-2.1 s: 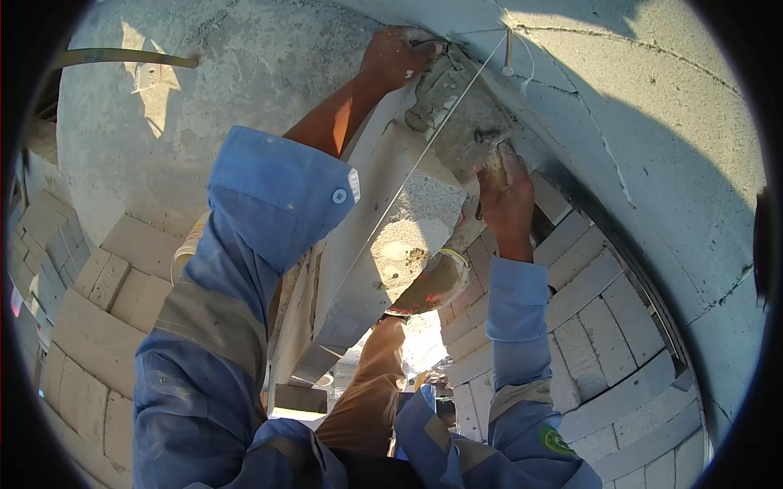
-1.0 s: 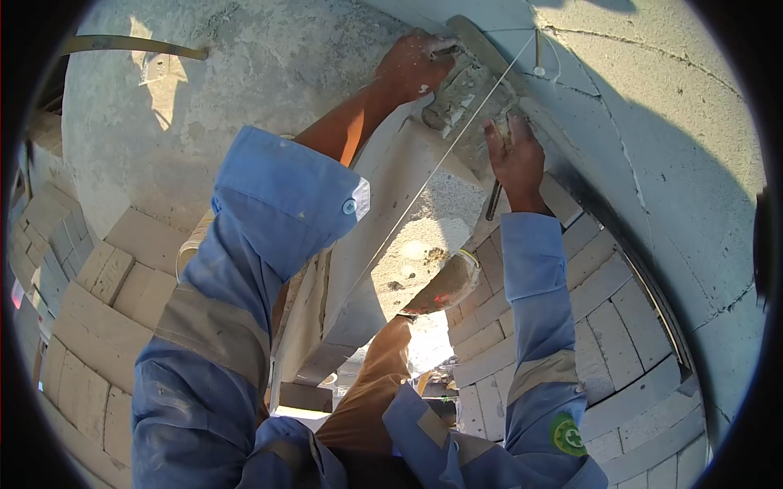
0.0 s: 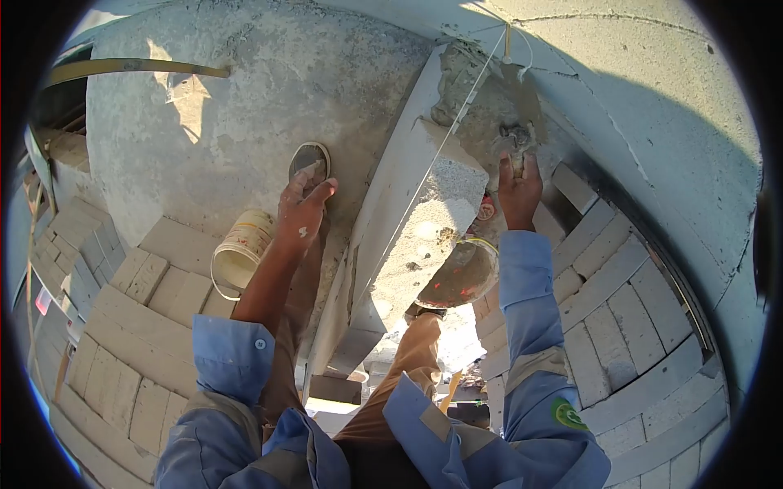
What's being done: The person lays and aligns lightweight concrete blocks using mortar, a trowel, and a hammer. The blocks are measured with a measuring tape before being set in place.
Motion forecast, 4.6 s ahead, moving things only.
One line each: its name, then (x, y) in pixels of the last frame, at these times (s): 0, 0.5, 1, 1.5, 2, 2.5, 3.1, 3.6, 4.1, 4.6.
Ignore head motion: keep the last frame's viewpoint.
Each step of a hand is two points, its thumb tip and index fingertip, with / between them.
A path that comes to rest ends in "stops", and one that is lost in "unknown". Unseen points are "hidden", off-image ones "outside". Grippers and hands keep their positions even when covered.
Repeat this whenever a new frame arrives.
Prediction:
metal trowel with wooden handle: (514, 108) (458, 84) (428, 75) (402, 35) (340, 108) (574, 236) (448, 91) (522, 140) (482, 102) (488, 94)
left hand: (331, 181)/(320, 166) (352, 190)/(335, 179) (307, 170)/(308, 165) (276, 165)/(288, 163) (290, 166)/(296, 163) (345, 192)/(344, 185) (360, 201)/(354, 188) (356, 199)/(359, 193) (357, 194)/(360, 191) (356, 192)/(358, 187)
right hand: (504, 156)/(514, 158) (509, 151)/(514, 117) (603, 365)/(654, 187) (430, 62)/(438, 58) (380, 127)/(406, 106) (532, 341)/(551, 304) (457, 129)/(470, 116) (503, 200)/(520, 183) (513, 140)/(515, 140) (521, 130)/(524, 128)

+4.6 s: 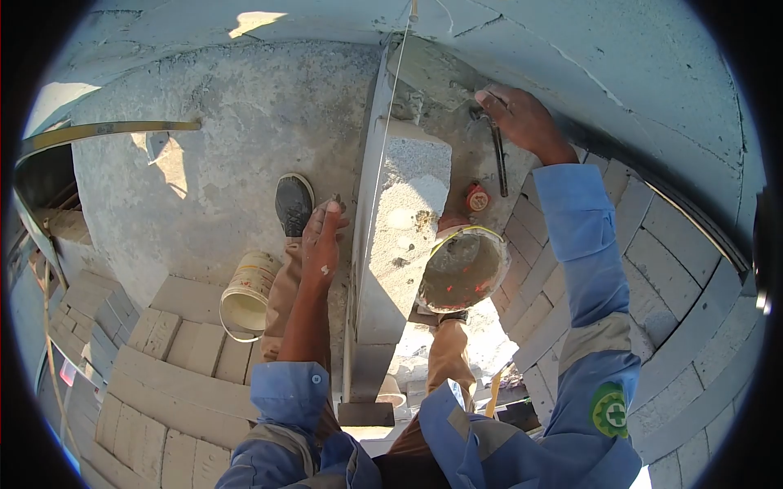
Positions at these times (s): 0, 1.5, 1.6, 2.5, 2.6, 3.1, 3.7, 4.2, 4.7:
metal trowel with wooden handle: (438, 76) (458, 81) (463, 77) (490, 122) (483, 123) (501, 163) (457, 269) (459, 272) (482, 139)
left hand: (333, 204)/(337, 202) (328, 194)/(336, 195) (326, 194)/(335, 195) (330, 190)/(336, 191) (334, 191)/(338, 190) (332, 193)/(337, 191) (320, 203)/(326, 188) (320, 218)/(339, 177) (396, 241)/(372, 160)
right hand: (480, 99)/(486, 99) (498, 113)/(505, 101) (503, 111)/(510, 98) (513, 156)/(514, 156) (515, 158)/(515, 158) (525, 199)/(530, 204) (446, 300)/(458, 289) (458, 315)/(463, 304) (509, 197)/(516, 186)

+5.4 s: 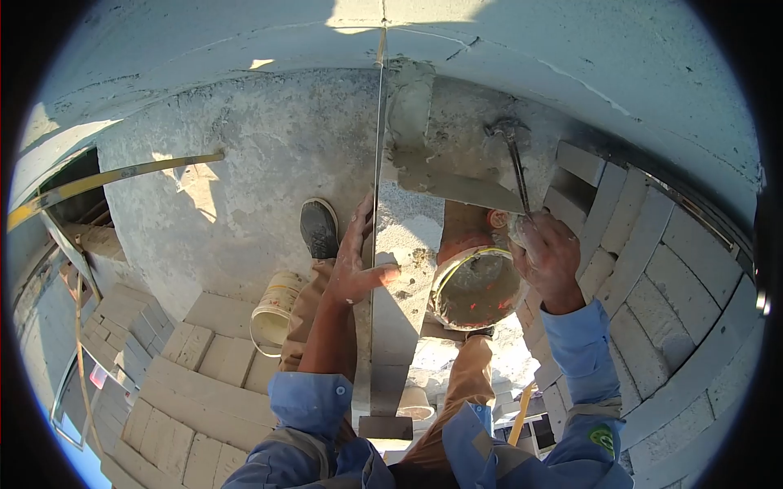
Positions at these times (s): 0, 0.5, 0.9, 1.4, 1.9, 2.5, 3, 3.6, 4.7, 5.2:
metal trowel with wooden handle: (471, 191) (450, 177) (474, 148) (427, 133) (454, 164) (489, 201) (432, 197) (456, 170) (444, 174) (454, 177)
left hand: (399, 274)/(376, 194) (396, 275)/(374, 196) (395, 274)/(376, 194) (397, 276)/(375, 197) (397, 276)/(375, 195) (399, 277)/(375, 197) (376, 274)/(373, 227) (372, 275)/(370, 228) (369, 273)/(366, 225) (397, 277)/(380, 198)
right hand: (513, 235)/(519, 223) (503, 222)/(503, 203) (504, 207)/(509, 188) (482, 173)/(477, 150) (498, 219)/(502, 194) (510, 247)/(519, 236) (427, 206)/(429, 208) (434, 202)/(432, 207) (424, 232)/(427, 233) (493, 236)/(496, 217)

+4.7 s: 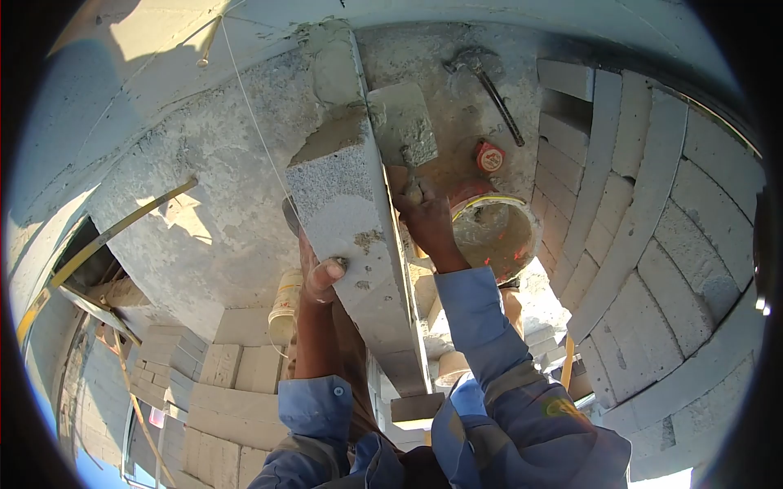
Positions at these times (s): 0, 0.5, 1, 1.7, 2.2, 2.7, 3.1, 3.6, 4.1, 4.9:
metal trowel with wooden handle: (404, 130) (390, 132) (485, 198) (486, 230) (503, 238) (504, 249) (407, 72) (376, 18) outside (374, 6)
left hand: (331, 266)/(330, 211) (346, 270)/(324, 181) (342, 268)/(323, 179) (320, 267)/(328, 212) (286, 265)/(311, 229) (293, 258)/(317, 218) (269, 245)/(299, 195) (249, 229)/(281, 189) stops
right hand: (397, 199)/(403, 199) (459, 191)/(455, 166) (505, 262)/(518, 245) (485, 266)/(495, 251) (488, 282)/(505, 268) (501, 275)/(520, 261) (452, 124)/(457, 99) (429, 60)/(449, 39) (454, 67)/(469, 41) (441, 48)/(462, 25)

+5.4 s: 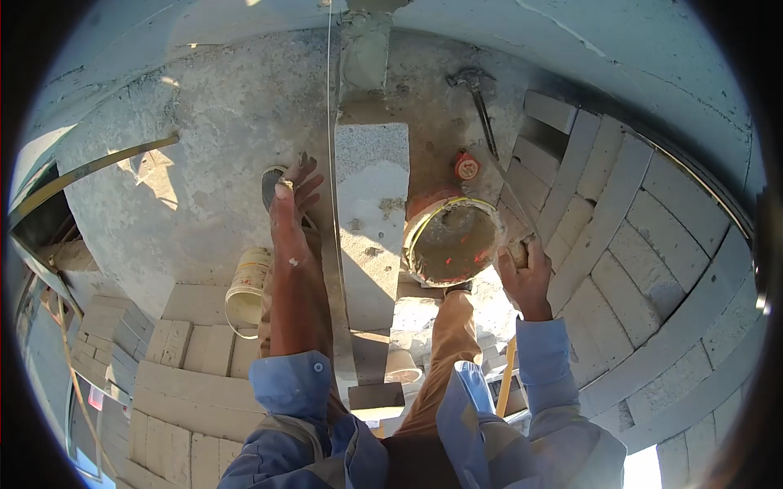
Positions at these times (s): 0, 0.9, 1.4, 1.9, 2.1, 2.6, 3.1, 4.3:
metal trowel with wooden handle: (509, 198) (458, 236) (485, 244) (419, 55) (419, 43) (447, 25) outside (409, 38)
left hand: (278, 186)/(301, 162) (267, 210)/(277, 180) (269, 206)/(294, 175) (241, 194)/(267, 163) (224, 191)/(258, 157) (240, 185)/(268, 152) stops
right hand: (502, 251)/(517, 245) (456, 268)/(470, 254) (480, 255)/(498, 240) (443, 94)/(452, 67) (435, 81)/(443, 59) (468, 71)/(476, 46) (533, 98)/(536, 85) (428, 80)/(442, 68)

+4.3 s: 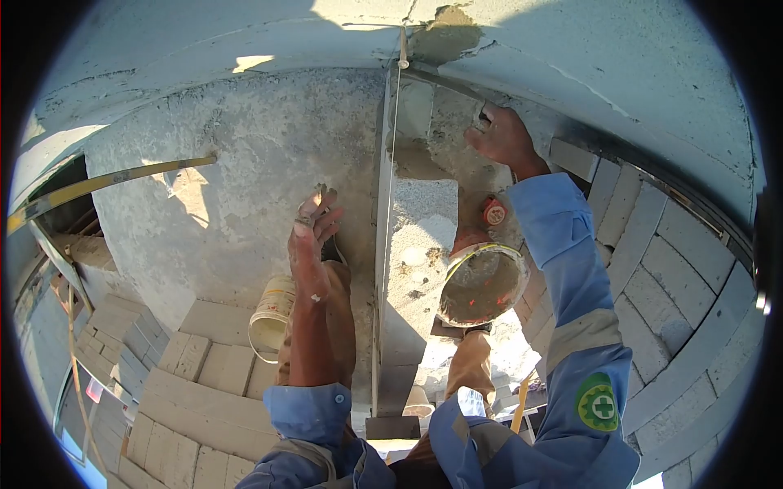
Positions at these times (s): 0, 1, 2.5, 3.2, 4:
metal trowel with wooden handle: (450, 88) (500, 57) (445, 347) stops
short cut lightweight concrete block: (393, 429) (393, 429) (389, 429) (550, 347) (511, 143)
left hand: (295, 223)/(318, 193) (297, 231)/(317, 199) (331, 248)/(330, 230) (363, 242)/(358, 215) (484, 264)/(448, 193)
right hand: (468, 132)/(480, 120) (542, 131)/(548, 124) (405, 449)/(407, 417) (561, 392)/(587, 372) (518, 240)/(563, 244)

